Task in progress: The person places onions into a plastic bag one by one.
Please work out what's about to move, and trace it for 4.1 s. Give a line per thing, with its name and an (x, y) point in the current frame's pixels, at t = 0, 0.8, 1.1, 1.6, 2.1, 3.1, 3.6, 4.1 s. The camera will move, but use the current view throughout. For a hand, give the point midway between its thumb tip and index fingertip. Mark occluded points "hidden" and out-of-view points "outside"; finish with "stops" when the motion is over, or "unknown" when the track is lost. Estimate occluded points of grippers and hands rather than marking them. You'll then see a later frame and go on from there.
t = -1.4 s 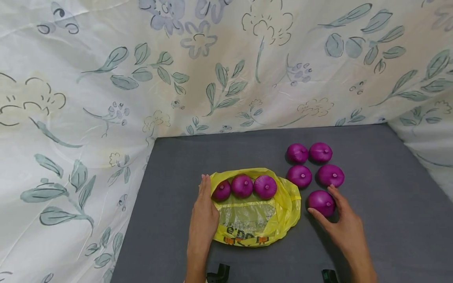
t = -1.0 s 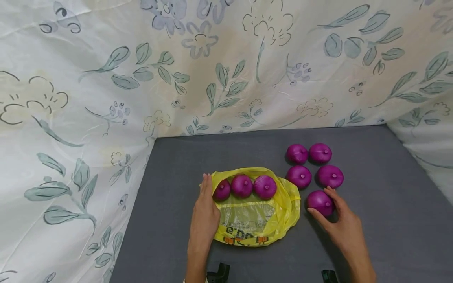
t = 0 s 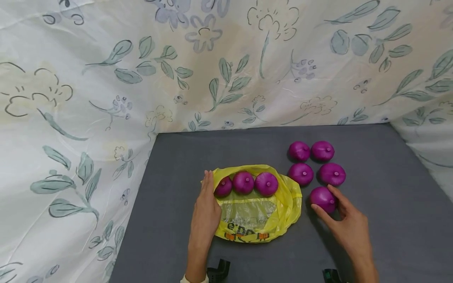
purple onion: (323, 200) (309, 189) (290, 186) (258, 191) (239, 192) (232, 199) (226, 205) (221, 209)
right hand: (324, 195) (309, 188) (291, 187) (258, 192) (237, 195) (228, 202) (220, 208) (217, 209)

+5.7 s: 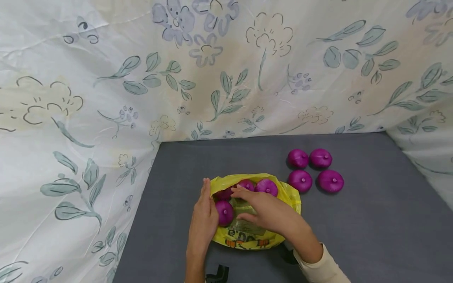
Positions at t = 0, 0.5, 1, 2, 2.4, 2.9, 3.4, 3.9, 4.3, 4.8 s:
right hand: (235, 208) (256, 185) (289, 167) (356, 163) (353, 169) (343, 174) (337, 176) (333, 177) (333, 178) (337, 174)

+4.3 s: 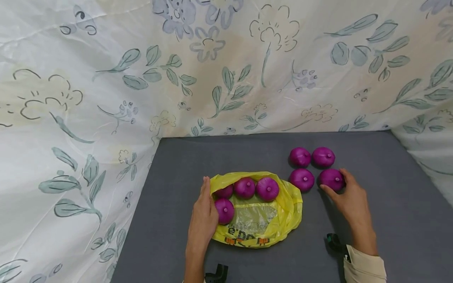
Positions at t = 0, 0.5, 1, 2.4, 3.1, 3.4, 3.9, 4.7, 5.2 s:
purple onion: (331, 180) (334, 176) (335, 170) (289, 171) (265, 184) (256, 191) (246, 202) (243, 209) (245, 209)
right hand: (335, 178) (340, 174) (339, 167) (293, 174) (266, 187) (258, 194) (245, 204) (242, 211) (244, 211)

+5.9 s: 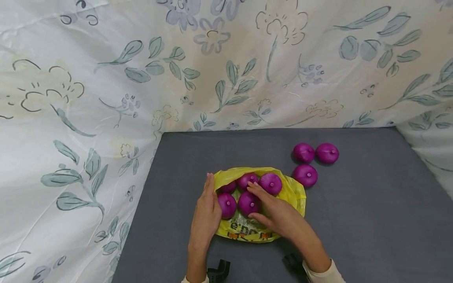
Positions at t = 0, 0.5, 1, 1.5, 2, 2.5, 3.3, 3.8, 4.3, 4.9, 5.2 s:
right hand: (250, 203) (256, 195) (278, 183) (313, 172) (341, 170) (352, 166) (356, 148) (344, 145) (335, 149) (332, 152) (332, 152)

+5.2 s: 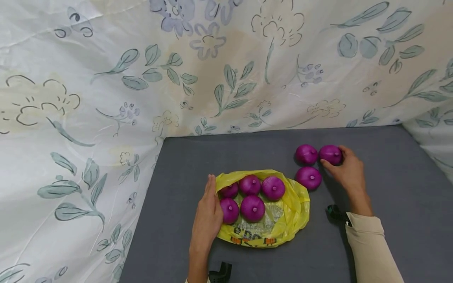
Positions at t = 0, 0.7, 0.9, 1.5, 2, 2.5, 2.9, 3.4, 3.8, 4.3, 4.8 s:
purple onion: (331, 155) (332, 141) (326, 142) (314, 157) (301, 172) (293, 186) (289, 194) (283, 202) (281, 205) (278, 207) (277, 207)
right hand: (335, 153) (335, 139) (330, 141) (316, 159) (305, 176) (295, 190) (291, 197) (285, 204) (282, 206) (279, 208) (279, 208)

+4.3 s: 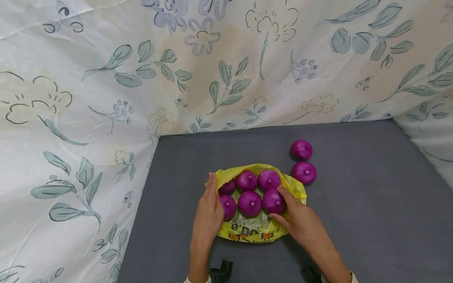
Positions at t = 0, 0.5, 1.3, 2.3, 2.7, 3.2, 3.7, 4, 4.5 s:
right hand: (276, 203) (275, 203) (277, 199) (323, 167) (339, 154) (328, 161) (310, 167) (307, 168) (306, 169)

